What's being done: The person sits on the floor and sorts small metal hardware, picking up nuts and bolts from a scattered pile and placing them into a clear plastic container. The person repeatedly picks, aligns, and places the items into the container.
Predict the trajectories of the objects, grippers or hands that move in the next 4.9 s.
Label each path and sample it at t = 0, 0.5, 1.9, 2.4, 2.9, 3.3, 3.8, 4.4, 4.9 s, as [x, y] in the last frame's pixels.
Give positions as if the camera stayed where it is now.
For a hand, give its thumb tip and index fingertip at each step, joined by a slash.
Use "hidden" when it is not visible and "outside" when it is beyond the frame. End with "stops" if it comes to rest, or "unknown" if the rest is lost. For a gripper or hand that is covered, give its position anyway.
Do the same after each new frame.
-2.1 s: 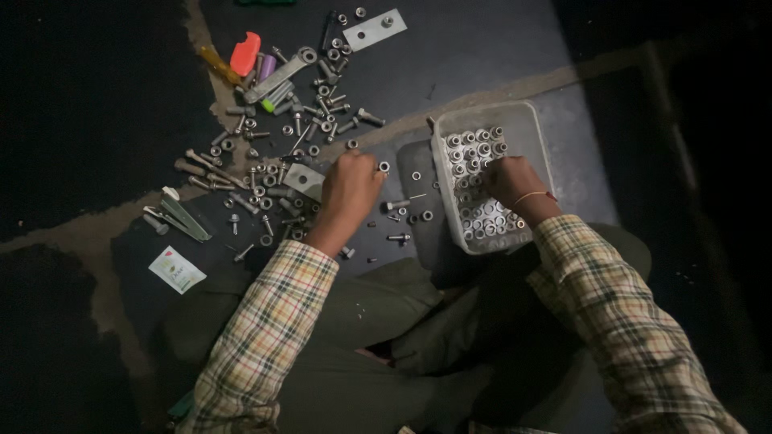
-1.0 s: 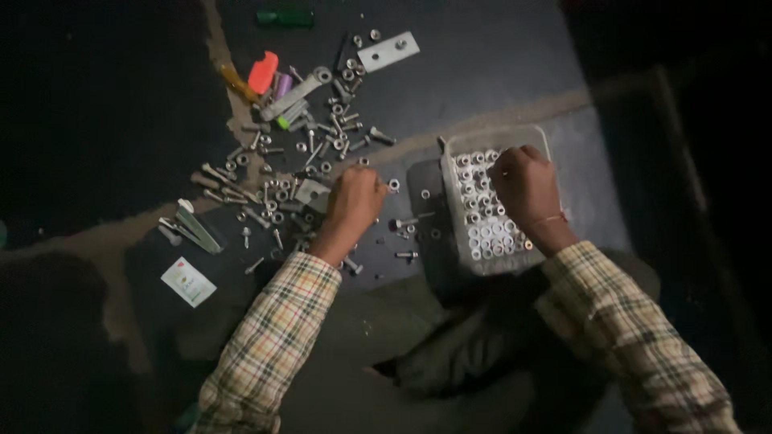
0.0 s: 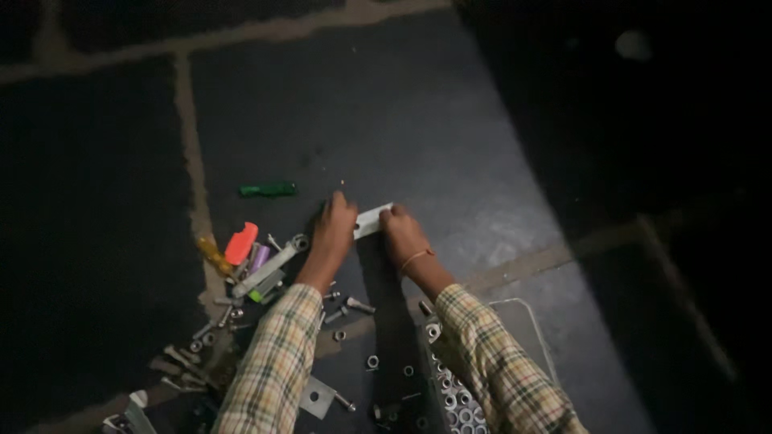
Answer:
small steel nut: [385, 216] [500, 290] hidden hidden hidden hidden hidden hidden hidden
small steel nut: [423, 267] [446, 287] hidden hidden hidden hidden hidden hidden hidden
small steel nut: [369, 233] [369, 233] [369, 233] [369, 233] [369, 233] [369, 233] [369, 233] [378, 230] [400, 260]
left hand: [349, 220]/[349, 216] [450, 297]/[441, 291] [497, 367]/[497, 369] [499, 367]/[495, 373] [501, 363]/[498, 365] [497, 355]/[496, 358] [358, 314]/[361, 298] [352, 325]/[358, 316] [332, 319]/[334, 318]
right hand: [390, 234]/[386, 220] [503, 295]/[499, 284] [532, 332]/[535, 324] [535, 333]/[537, 326] [527, 346]/[534, 330] [518, 342]/[521, 331] [427, 318]/[426, 311] [378, 235]/[372, 228] [396, 264]/[400, 258]

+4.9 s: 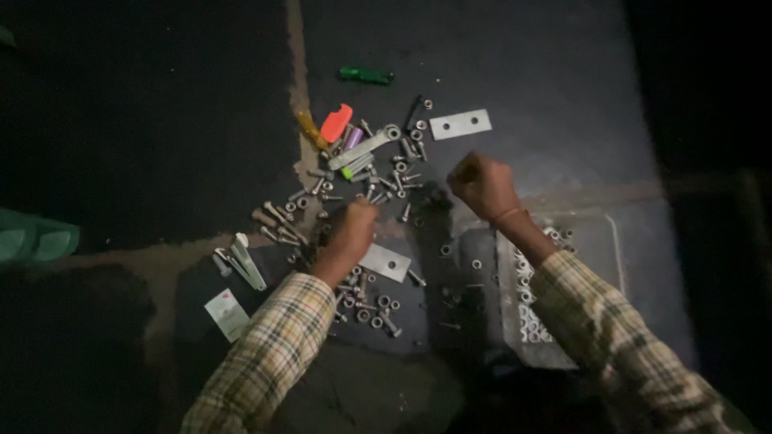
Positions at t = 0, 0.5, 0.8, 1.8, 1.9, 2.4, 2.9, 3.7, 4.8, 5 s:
small steel nut: [428, 105] [428, 105] [428, 105] [428, 105] [428, 105] [428, 105] [428, 105] [428, 105] [471, 132] [527, 190]
small steel nut: [421, 125] [421, 125] [421, 125] [421, 125] [421, 125] [421, 125] [421, 125] hidden hidden [424, 182]
small steel nut: [452, 180] [515, 240] [581, 263] [606, 263] [604, 261] hidden hidden hidden hidden hidden
left hand: [370, 224]/[372, 223] [408, 232]/[409, 209] [504, 260]/[506, 247] [522, 308]/[522, 308] [522, 308]/[521, 309] [499, 252]/[506, 246] [435, 252]/[430, 240] [435, 118]/[433, 114] [380, 154]/[388, 148] [423, 173]/[428, 165]
right hand: [452, 181]/[459, 175] [526, 246]/[516, 235] [591, 273]/[585, 262] [617, 267]/[620, 257] [615, 268]/[618, 257] [562, 297]/[553, 293] [548, 303]/[540, 297] [468, 123]/[466, 103] [465, 130]/[472, 121] [530, 193]/[534, 179]

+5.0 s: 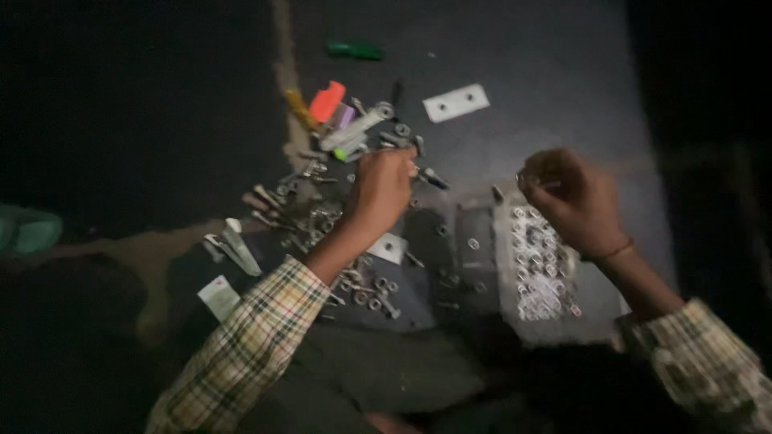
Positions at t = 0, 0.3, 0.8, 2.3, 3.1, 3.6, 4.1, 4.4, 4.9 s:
small steel nut: [522, 178] [596, 253] [594, 268] hidden hidden hidden hidden hidden hidden
left hand: [410, 164]/[416, 156] [556, 251]/[561, 242] [550, 272]/[552, 271] [399, 290]/[397, 288] [376, 302]/[365, 276] [356, 276]/[355, 265] [349, 258]/[346, 252] [282, 223]/[275, 217] [323, 241]/[319, 241]
right hand: [526, 186]/[530, 171] [607, 262]/[605, 248] [619, 271]/[611, 262] [461, 312]/[452, 305] [406, 301]/[394, 285] [419, 297]/[408, 284] [425, 290]/[418, 284] [418, 289]/[409, 281] [373, 275]/[363, 260]

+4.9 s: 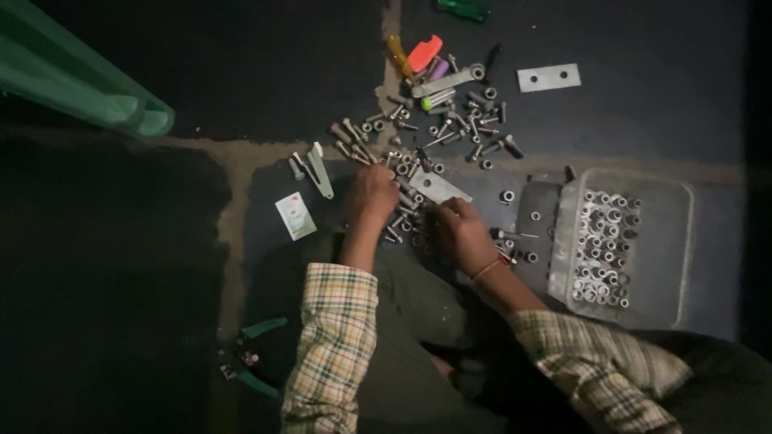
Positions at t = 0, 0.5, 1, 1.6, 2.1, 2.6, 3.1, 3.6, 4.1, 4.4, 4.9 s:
left hand: [395, 184]/[390, 183] [396, 189]/[399, 188] [357, 165]/[359, 166] [372, 177]/[374, 177] [369, 174]/[364, 179] [585, 241]/[581, 228] [628, 292]/[634, 291] [616, 290]/[622, 292] [582, 318]/[583, 318] [580, 323]/[582, 315] [579, 242]/[589, 235]
right hand: [441, 225]/[435, 208] [422, 214]/[415, 193] [398, 169]/[394, 156] [391, 166]/[396, 162] [526, 178]/[533, 168] [659, 293]/[655, 279] [702, 306]/[690, 302] [662, 300]/[662, 297] [663, 296]/[660, 296] [661, 292]/[651, 287] [668, 286]/[660, 280]

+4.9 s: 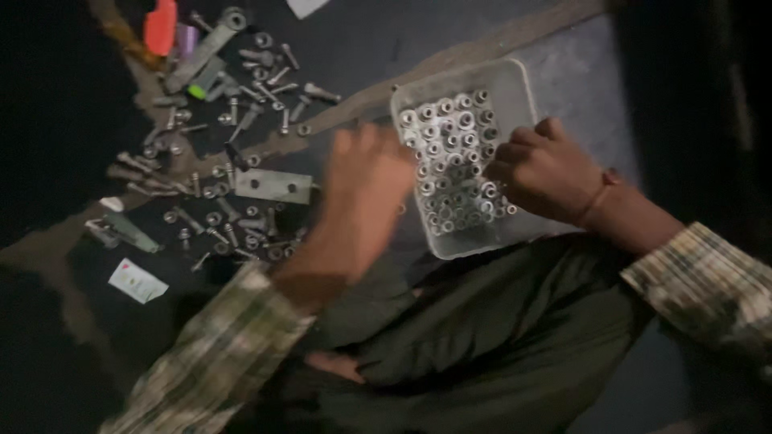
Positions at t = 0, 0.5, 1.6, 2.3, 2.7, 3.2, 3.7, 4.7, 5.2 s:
left hand: [388, 181]/[397, 168] [143, 217]/[144, 222] [195, 192]/[199, 174] [485, 204]/[490, 201] [474, 209]/[478, 210] [467, 214]/[470, 215] [410, 170]/[409, 167] [276, 185]/[268, 189] [278, 188]/[271, 193]
right hand: [505, 182]/[496, 178] [339, 230]/[324, 217] [318, 159]/[312, 143] [511, 202]/[502, 183] [494, 208]/[494, 198] [490, 213]/[490, 204] [493, 207]/[486, 198] [483, 204]/[475, 196] [483, 204]/[478, 194]

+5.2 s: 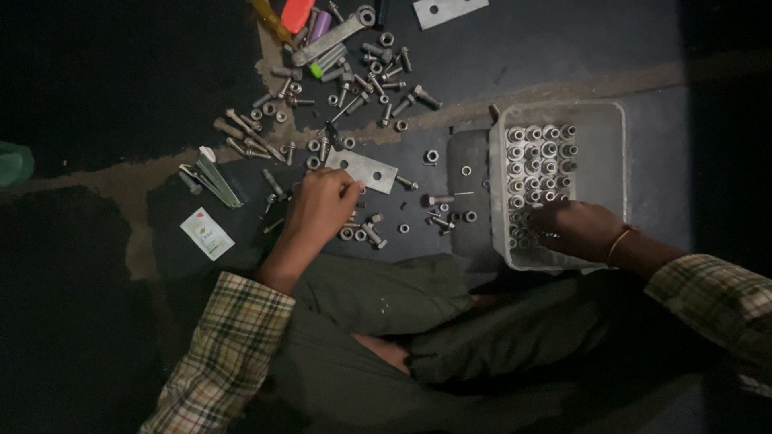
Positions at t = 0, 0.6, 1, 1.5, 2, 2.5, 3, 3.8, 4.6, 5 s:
left hand: [360, 186]/[350, 190] [361, 185]/[352, 188] [329, 163]/[317, 179] [284, 137]/[279, 152] [272, 145]/[273, 166] [289, 140]/[293, 142] [268, 147]/[270, 145] [253, 126]/[251, 120] [271, 105]/[267, 99] [423, 151]/[417, 138]
right hand: [540, 238]/[535, 227] [543, 244]/[533, 228] [542, 241]/[528, 222] [541, 241]/[527, 223] [529, 234]/[529, 230] [532, 207]/[545, 189] [387, 227]/[374, 194] [300, 177]/[287, 163] [359, 148]/[355, 138] [586, 217]/[570, 199]

